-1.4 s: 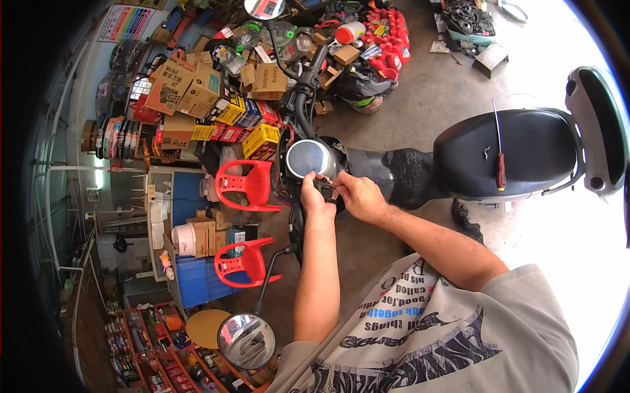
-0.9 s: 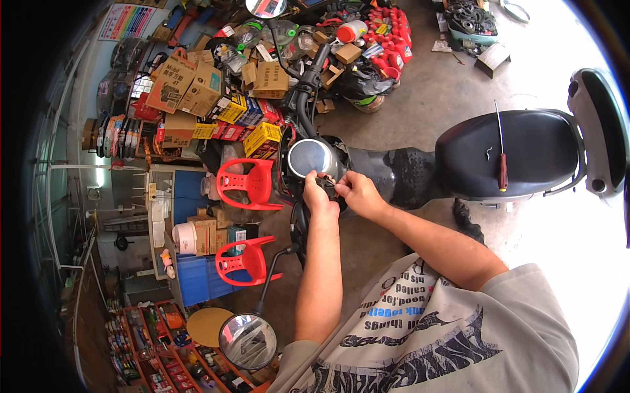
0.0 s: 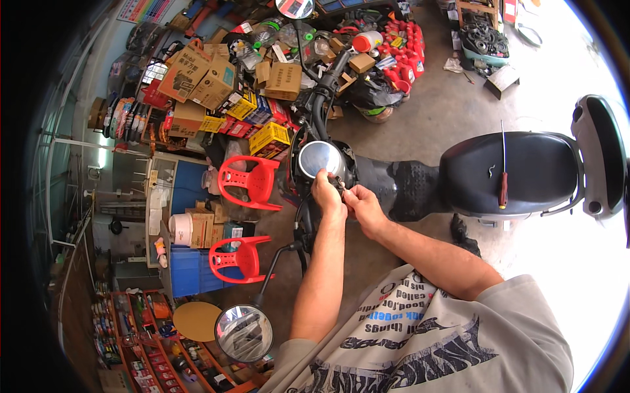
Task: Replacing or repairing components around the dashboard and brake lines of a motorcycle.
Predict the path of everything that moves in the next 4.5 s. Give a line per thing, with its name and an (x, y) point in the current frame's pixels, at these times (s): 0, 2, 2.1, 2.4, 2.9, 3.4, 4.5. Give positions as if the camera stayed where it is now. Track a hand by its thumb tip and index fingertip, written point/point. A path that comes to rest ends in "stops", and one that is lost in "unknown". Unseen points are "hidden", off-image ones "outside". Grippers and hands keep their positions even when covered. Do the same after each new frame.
small thin screwdriver: hidden (343, 185) (342, 186) (342, 185) (343, 179) (345, 172) hidden
left hand: (319, 168)/(329, 174) (325, 180)/(329, 179) (325, 179)/(329, 179) (325, 180)/(332, 180) (316, 173)/(331, 175) (319, 167)/(337, 173) (341, 162)/(343, 171)
right hand: (345, 191)/(347, 200) (349, 187)/(355, 186) (350, 187)/(356, 187) (350, 187)/(355, 186) (352, 181)/(356, 179) (353, 176)/(355, 174) (361, 177)/(359, 173)

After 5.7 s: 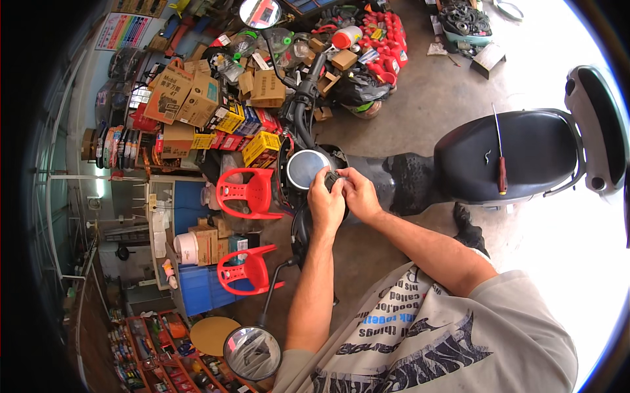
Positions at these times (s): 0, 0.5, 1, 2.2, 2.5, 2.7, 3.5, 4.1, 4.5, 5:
left hand: (339, 180)/(327, 169) (337, 180)/(325, 169) (334, 179)/(322, 168) (334, 179)/(322, 170) (334, 180)/(322, 170) (333, 179)/(321, 169) (335, 181)/(326, 170) (319, 178)/(319, 171) (319, 179)/(323, 174) (336, 186)/(331, 176)

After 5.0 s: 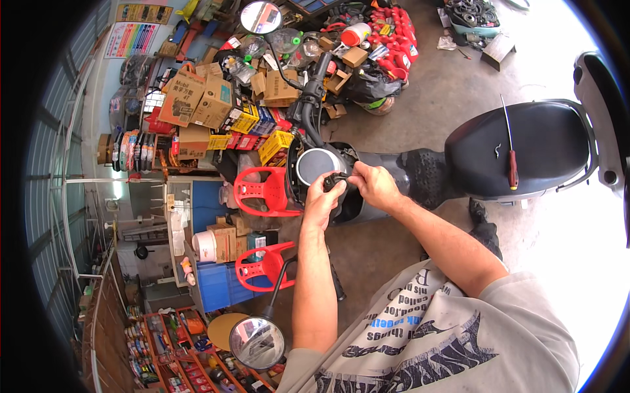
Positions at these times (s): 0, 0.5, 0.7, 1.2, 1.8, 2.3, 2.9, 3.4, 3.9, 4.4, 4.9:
small black plastic switch housing: (333, 181) (332, 181) (330, 179) (329, 180) (336, 182) (350, 184) (350, 186) (349, 186) (345, 185) (346, 186) (342, 190)
small thin screwdriver: (345, 179) hidden hidden hidden hidden (361, 169) (372, 184) (372, 184) (373, 184) (371, 177) (361, 176)
left hand: (344, 183)/(340, 173) (345, 180)/(339, 175) (344, 179)/(338, 174) (343, 178)/(336, 174) (352, 182)/(338, 173) (359, 186)/(347, 172) (359, 192)/(348, 172) (353, 191)/(339, 169) (352, 192)/(338, 175) (353, 196)/(335, 177) (349, 199)/(331, 181)
right hand: (351, 179)/(359, 177) (351, 184)/(356, 182) (350, 184)/(354, 182) (349, 185)/(353, 184) (358, 184)/(362, 182) (357, 175)/(361, 180) (358, 177)/(362, 182) (359, 175)/(359, 180) (359, 179)/(360, 181) (358, 180)/(361, 183) (354, 184)/(353, 189)

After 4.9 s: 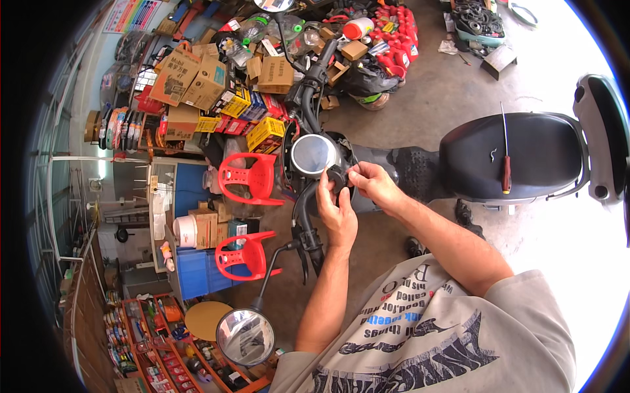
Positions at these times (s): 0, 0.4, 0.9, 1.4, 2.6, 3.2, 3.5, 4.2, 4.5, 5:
small black plastic switch housing: (338, 179) (340, 183) (332, 189) (319, 185) (310, 179) (319, 177) (321, 178) (320, 182) (319, 183) (316, 185)
small thin screwdriver: (358, 166) (363, 165) (358, 166) (353, 166) (334, 178) (335, 177) (339, 179) (341, 184) (341, 186) (339, 190)
left hand: (344, 189)/(327, 169) (348, 192)/(329, 173) (346, 195)/(325, 172) (309, 182)/(315, 173) (294, 175)/(308, 167) (307, 172)/(314, 164) (320, 172)/(315, 165) (333, 179)/(319, 169) stops
right hand: (350, 174)/(349, 179) (353, 180)/(353, 178) (349, 190)/(349, 185) (347, 177)/(347, 172) (346, 181)/(341, 179) (348, 183)/(343, 178) (350, 183)/(346, 180) (350, 190)/(347, 191) (348, 191)/(346, 195) (344, 194)/(340, 198)

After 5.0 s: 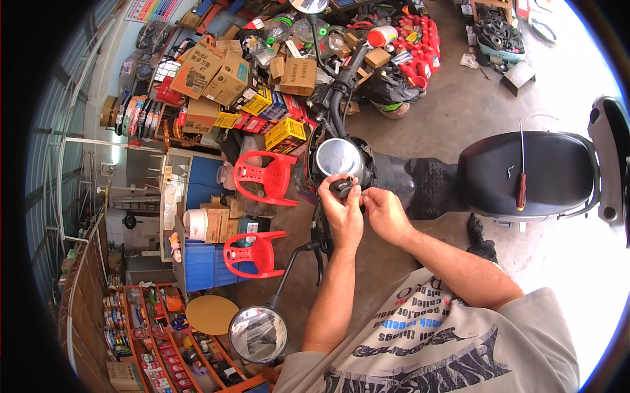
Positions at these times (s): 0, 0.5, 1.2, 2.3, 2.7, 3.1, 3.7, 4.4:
small thin screwdriver: (362, 195) (362, 191) hidden hidden hidden hidden (351, 184) (352, 185)
left hand: (356, 186)/(341, 176) (355, 186)/(339, 175) (365, 193)/(344, 179) (361, 195)/(342, 182) (361, 194)/(340, 182) (362, 193)/(341, 181) (332, 184)/(328, 175) (327, 178)/(330, 174)
right hand: (367, 199)/(362, 203) (369, 198)/(366, 198) (376, 202)/(364, 186) (365, 202)/(357, 188) (362, 199)/(353, 185) (362, 199)/(353, 184) (368, 200)/(355, 184) (365, 194)/(361, 191)

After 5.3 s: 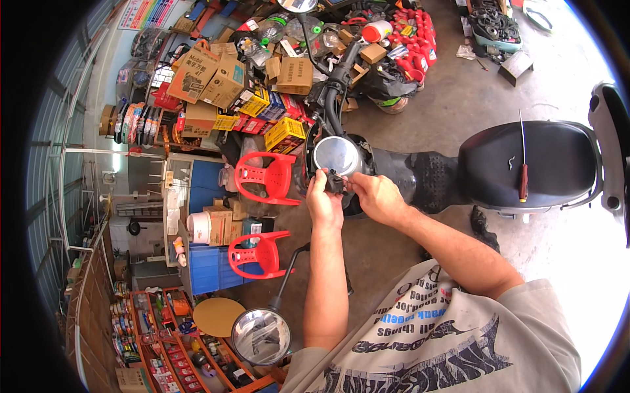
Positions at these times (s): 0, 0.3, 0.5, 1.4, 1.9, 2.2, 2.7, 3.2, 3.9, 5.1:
left hand: (317, 171)/(327, 168) (317, 170)/(328, 169) (319, 169)/(330, 169) (320, 165)/(330, 166) (321, 165)/(330, 167) (322, 164)/(331, 167) (329, 164)/(335, 167) stops

